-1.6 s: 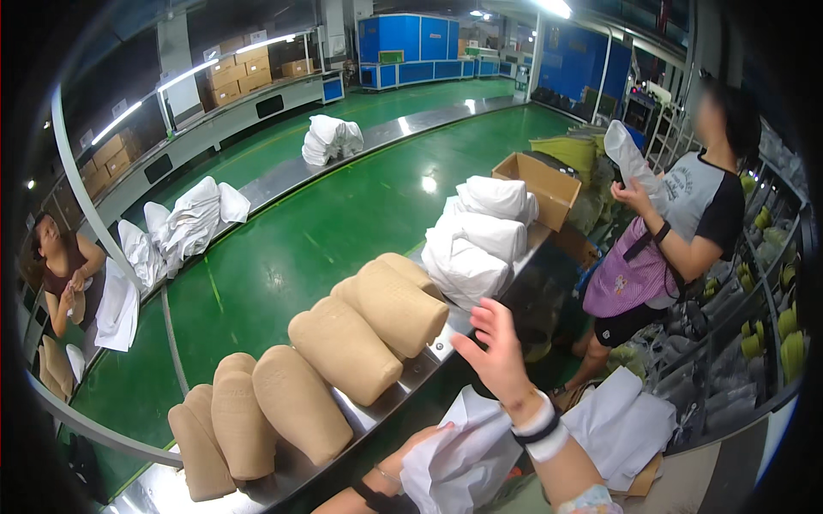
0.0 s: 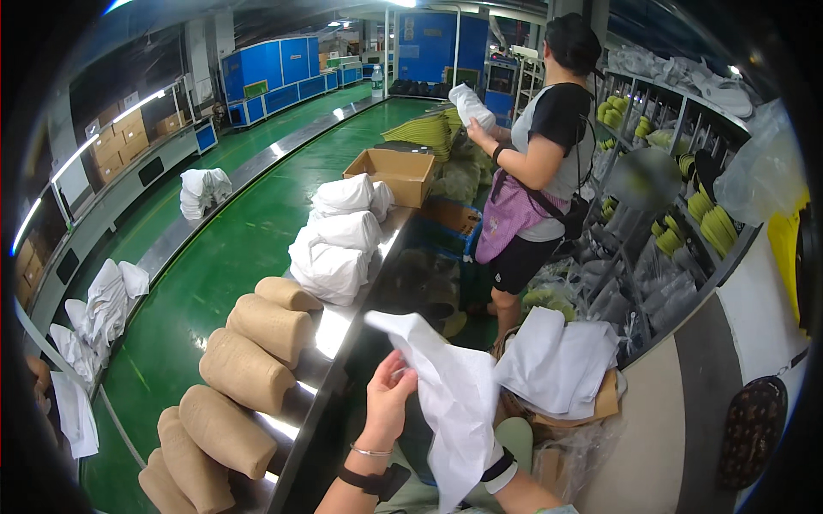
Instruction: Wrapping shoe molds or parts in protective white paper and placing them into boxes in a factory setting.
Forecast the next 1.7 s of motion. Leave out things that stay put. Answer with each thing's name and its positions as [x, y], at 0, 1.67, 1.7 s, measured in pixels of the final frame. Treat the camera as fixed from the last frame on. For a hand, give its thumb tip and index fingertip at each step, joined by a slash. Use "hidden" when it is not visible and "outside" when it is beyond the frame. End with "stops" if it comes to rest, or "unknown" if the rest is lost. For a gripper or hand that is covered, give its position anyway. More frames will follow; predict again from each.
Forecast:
white wrapping paper sheet: [450, 398] [422, 413] [421, 414]
left hand: [412, 372]/[401, 352] [413, 399]/[394, 368] [413, 401]/[394, 370]
right hand: [448, 396]/[449, 375] [435, 364]/[428, 361] [437, 363]/[431, 362]

